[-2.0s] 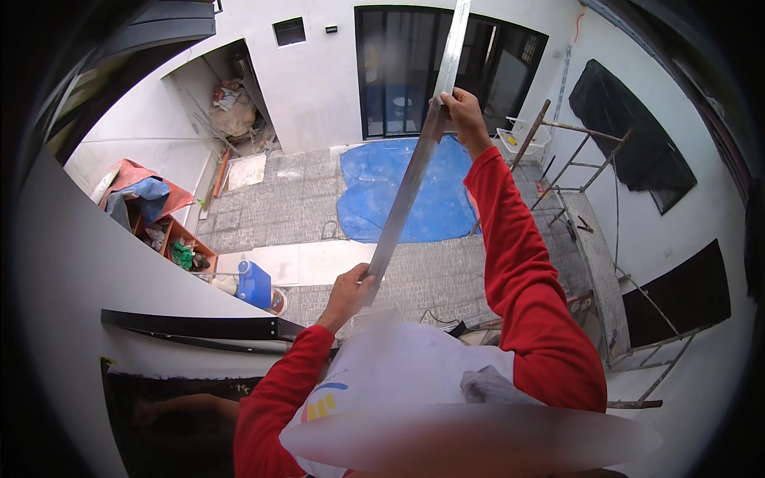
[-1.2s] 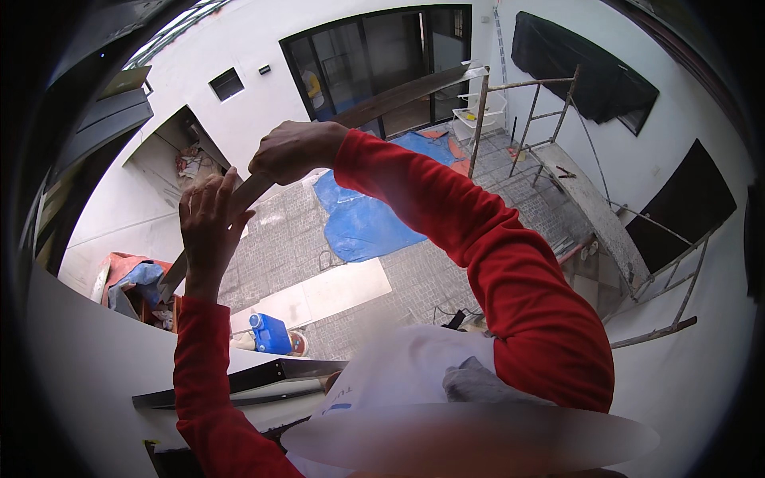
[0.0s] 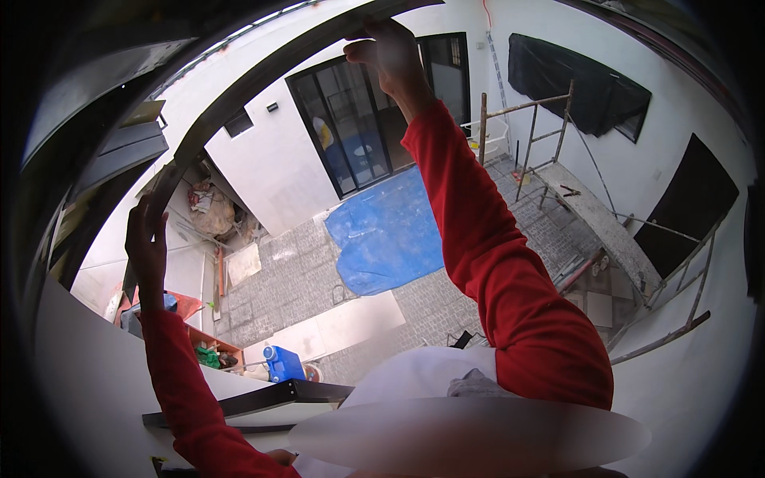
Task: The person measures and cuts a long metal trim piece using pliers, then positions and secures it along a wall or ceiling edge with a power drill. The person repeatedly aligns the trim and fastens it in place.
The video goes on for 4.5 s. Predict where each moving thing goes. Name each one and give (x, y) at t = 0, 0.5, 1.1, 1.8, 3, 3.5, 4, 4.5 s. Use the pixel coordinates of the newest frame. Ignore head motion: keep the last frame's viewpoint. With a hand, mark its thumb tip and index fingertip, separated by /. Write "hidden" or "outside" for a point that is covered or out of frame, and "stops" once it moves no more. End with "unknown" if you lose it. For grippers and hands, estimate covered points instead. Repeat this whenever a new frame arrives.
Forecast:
long metal trim piece: (203, 129) (153, 77) (215, 32) (229, 28) (232, 30) (245, 20) (252, 16) (251, 21)
left hand: (160, 212)/(148, 191) (117, 149)/(116, 125) (123, 127)/(123, 103) (124, 119)/(124, 97) (132, 119)/(119, 98) (126, 111)/(128, 94) (125, 111)/(124, 91) (143, 94)/(136, 76)
right hand: (373, 20)/(357, 26) outside outside outside outside outside outside outside

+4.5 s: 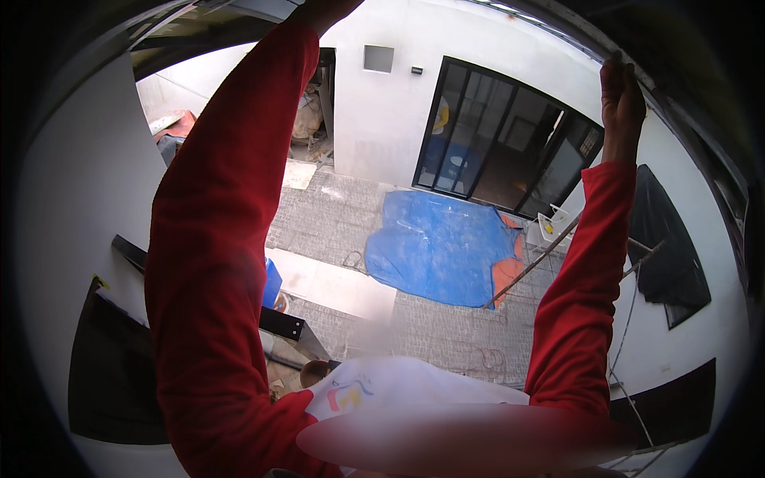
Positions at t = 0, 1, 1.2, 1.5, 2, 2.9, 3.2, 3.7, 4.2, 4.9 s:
long metal trim piece: (526, 8) (424, 209) (430, 240) (433, 258) (429, 266) (450, 240) (450, 237) (467, 214) (500, 22) outside
left hand: outside (397, 204)/(398, 192) (413, 254)/(409, 232) (429, 258)/(423, 250) (428, 262)/(416, 262) (405, 257)/(398, 258) (403, 237)/(389, 243) (410, 226)/(426, 198) (418, 2)/outside outside
right hand: (631, 68)/(619, 59) (488, 226)/(470, 225) (479, 242)/(471, 243) (484, 248)/(478, 244) (474, 249)/(472, 246) (501, 232)/(498, 227) (497, 233)/(494, 228) (519, 220)/(517, 215) (576, 65)/(569, 56) (520, 18)/(520, 11)

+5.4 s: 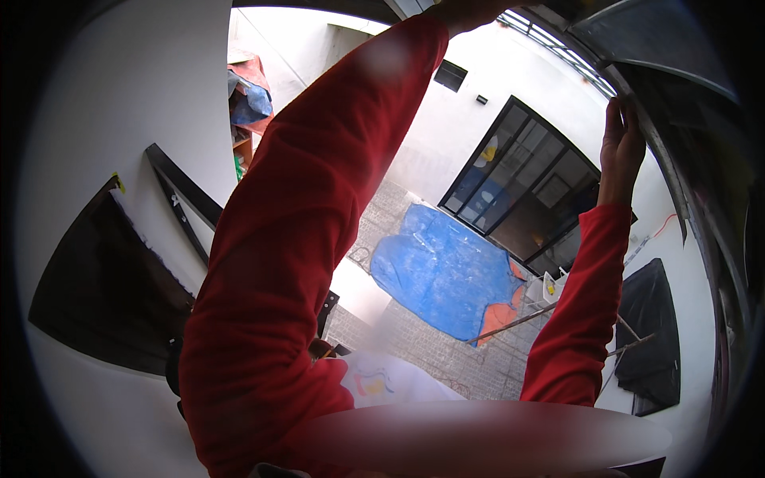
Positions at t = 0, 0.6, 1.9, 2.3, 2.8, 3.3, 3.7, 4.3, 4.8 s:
long metal trim piece: (588, 53) (582, 59) (587, 53) (585, 53) (597, 59) (641, 106) (644, 111) (647, 108) (604, 71)
left hand: (503, 0)/outside (510, 10)/(542, 2) outside outside outside (541, 12)/outside (553, 26)/(556, 5) (553, 25)/(551, 3) (529, 14)/(541, 1)
right hand: (634, 106)/(629, 95) (624, 110)/(620, 100) (614, 102)/(619, 92) (614, 102)/(619, 91) (634, 93)/(628, 88) (638, 92)/(627, 89) (630, 87)/(624, 87) (627, 83)/(621, 81) (658, 148)/(645, 140)

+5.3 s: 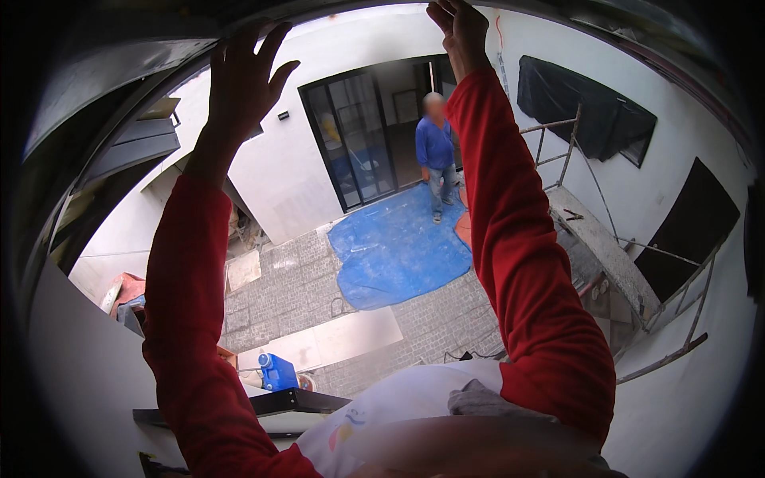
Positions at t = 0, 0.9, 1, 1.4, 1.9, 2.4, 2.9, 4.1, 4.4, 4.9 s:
long metal trim piece: (293, 13) (303, 14) (309, 8) (317, 7) (322, 5) (326, 4) (322, 9) (314, 14) (313, 11) (307, 12)
left hand: (291, 62)/(286, 24) (281, 19)/(284, 2) (284, 15)/outside (287, 16)/(287, 4) (289, 12)/(288, 2) (292, 13)/(290, 3) (282, 17)/(276, 8) (280, 19)/(277, 6) (284, 15)/(279, 4) (277, 16)/(273, 6)
right hand: outside outside outside (505, 1)/(504, 1) outside outside outside (468, 63)/(455, 48) (464, 54)/(454, 38) (436, 62)/(439, 37)

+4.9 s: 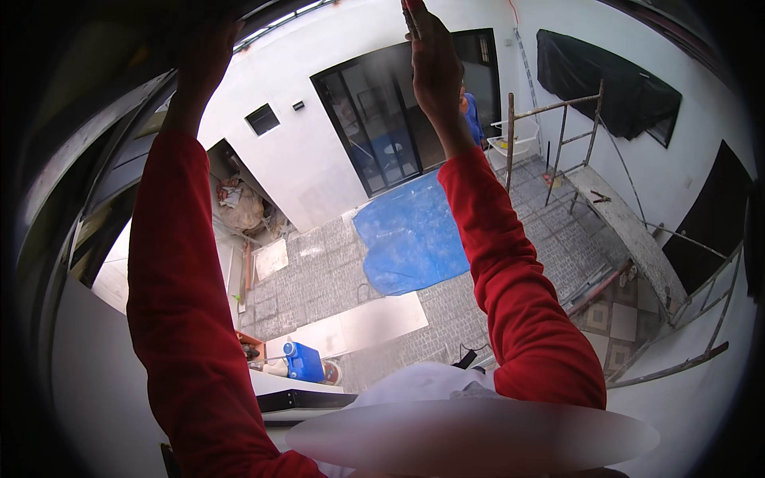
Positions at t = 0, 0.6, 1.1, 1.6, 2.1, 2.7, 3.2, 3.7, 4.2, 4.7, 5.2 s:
long metal trim piece: (268, 14) (268, 16) (272, 11) (255, 15) (264, 16) (253, 19) (250, 20) (251, 20) (248, 21) (162, 101) (293, 13)
red-handled pliers: (412, 12) (433, 28) (433, 13) (431, 12) (436, 15) (444, 22) (413, 13) (412, 11) (416, 11) (416, 32) (247, 72)
left hand: (235, 26)/(231, 16) (234, 27)/(228, 17) (244, 22)/(235, 5) outside outside outside outside outside outside (323, 61)/(313, 24) (141, 111)/(133, 99)
right hand: (410, 45)/(409, 16) (440, 62)/(438, 40) (442, 26)/(438, 15) (436, 26)/(435, 14) (445, 28)/(442, 11) (448, 42)/(447, 19) (421, 15)/outside (421, 13)/outside (426, 16)/outside (429, 73)/(427, 48) (267, 100)/(264, 72)

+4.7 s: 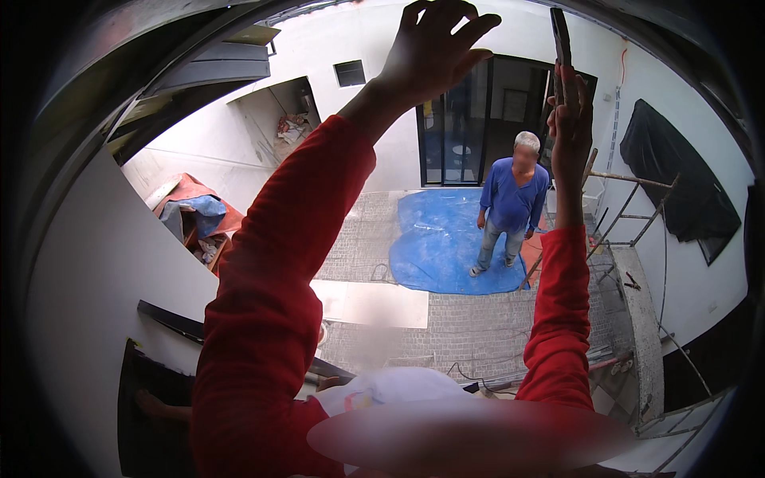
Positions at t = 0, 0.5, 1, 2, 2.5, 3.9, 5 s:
long metal trim piece: (287, 6) outside outside (260, 11) (246, 16) outside hidden
red-handled pliers: (563, 62) (389, 19) (366, 11) hidden hidden (259, 47) (447, 32)
left hand: (471, 45)/(480, 7) (250, 11)/outside (255, 11)/outside (224, 27)/(216, 17) (219, 30)/(209, 19) (243, 21)/(233, 3) (261, 30)/(250, 7)
right hand: (560, 106)/(565, 82) (400, 56)/(406, 27) (373, 33)/(368, 5) (168, 72)/(171, 60) (160, 81)/(170, 60) (259, 59)/(266, 30) (448, 75)/(460, 44)

